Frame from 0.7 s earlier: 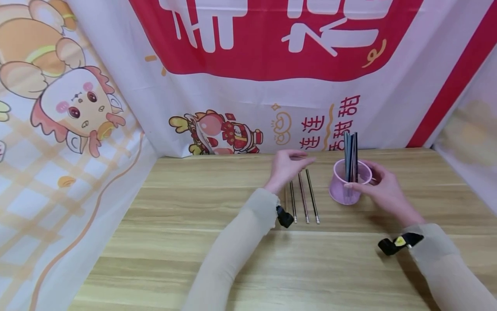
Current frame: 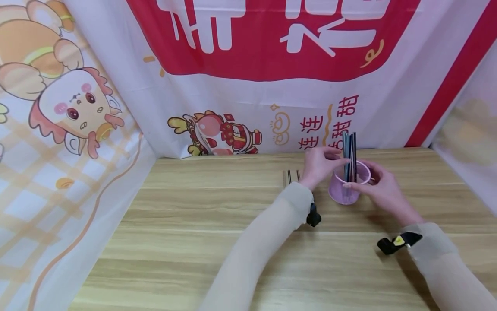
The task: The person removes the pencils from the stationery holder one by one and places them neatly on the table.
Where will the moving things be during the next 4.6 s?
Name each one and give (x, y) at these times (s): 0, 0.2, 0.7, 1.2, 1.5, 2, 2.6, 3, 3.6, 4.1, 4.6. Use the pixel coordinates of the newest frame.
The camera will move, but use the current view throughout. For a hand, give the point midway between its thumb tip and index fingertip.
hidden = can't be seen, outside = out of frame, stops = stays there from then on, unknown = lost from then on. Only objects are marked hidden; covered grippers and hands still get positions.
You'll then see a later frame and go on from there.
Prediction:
teal pencil: hidden hidden hidden hidden (344, 162) (342, 160) (334, 146) (322, 138) (300, 150) (291, 167) (279, 184)
left hand: (341, 156) (342, 157) (344, 159) (342, 158) (341, 157) (337, 151) (329, 137) (317, 130) (296, 141) (287, 158) (277, 171)

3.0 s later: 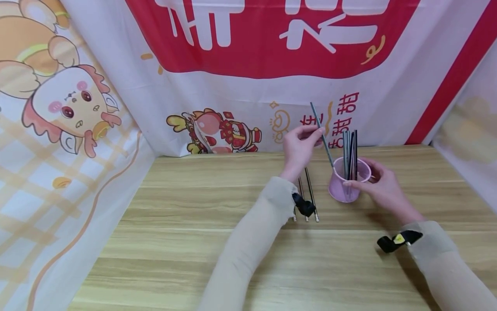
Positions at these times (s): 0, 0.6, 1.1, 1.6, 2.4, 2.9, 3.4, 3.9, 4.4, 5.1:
teal pencil: (322, 136) (301, 148) (291, 166) (279, 183) (275, 195) (275, 194) (275, 195) (275, 196) (276, 185) (276, 185)
left hand: (318, 128) (296, 139) (287, 156) (277, 170) (272, 182) (272, 183) (272, 183) (272, 183) (270, 175) (304, 162)

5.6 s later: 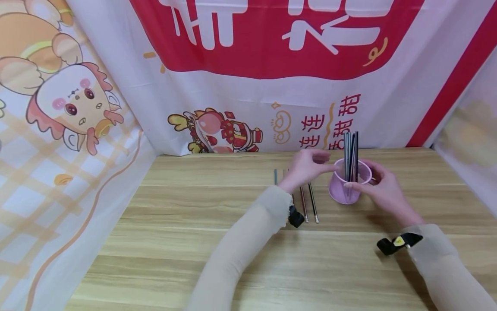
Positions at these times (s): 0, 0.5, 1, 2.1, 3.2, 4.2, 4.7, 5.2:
teal pencil: hidden hidden (346, 160) (347, 159) (342, 149) (328, 136) (299, 146) (283, 160)
left hand: (331, 160) (343, 157) (342, 153) (343, 154) (339, 138) (323, 126) (295, 136) (280, 148)

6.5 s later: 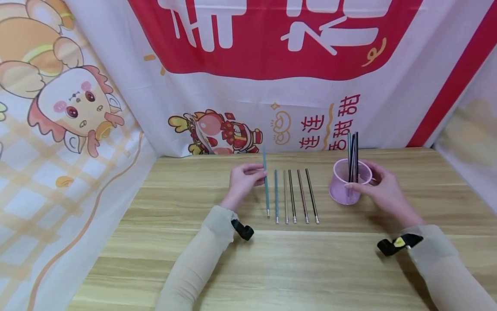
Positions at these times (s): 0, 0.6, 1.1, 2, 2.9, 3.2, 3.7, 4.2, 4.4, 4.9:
teal pencil: (266, 181) (264, 194) (264, 195) (266, 196) (268, 188) (270, 184) stops
left hand: (262, 169) (263, 180) (263, 182) (264, 181) (305, 151) (324, 145) (338, 148) (345, 153) stops

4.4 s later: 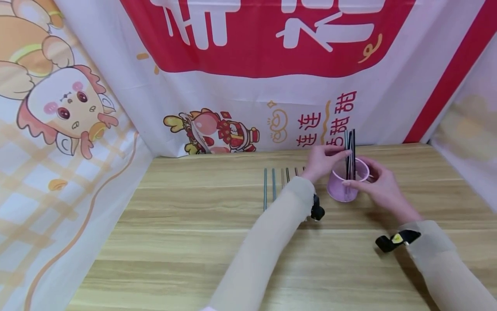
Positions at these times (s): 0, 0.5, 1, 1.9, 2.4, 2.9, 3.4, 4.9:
teal pencil: (347, 159) (347, 160) (343, 160) (333, 147) (330, 138) (312, 140) (293, 148) (256, 182)
left hand: (344, 150) (343, 149) (339, 146) (328, 133) (322, 122) (305, 123) (288, 133) (254, 164)

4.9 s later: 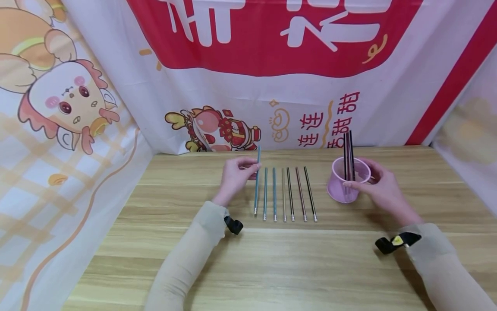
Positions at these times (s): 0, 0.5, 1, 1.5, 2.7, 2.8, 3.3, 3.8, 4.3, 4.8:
teal pencil: (257, 181) (257, 188) (255, 191) (253, 192) (254, 193) (254, 193) (254, 194) (257, 190) stops
left hand: (256, 163) (257, 173) (255, 175) (254, 177) (255, 177) (255, 177) (255, 176) (254, 173) (288, 158) (328, 149)

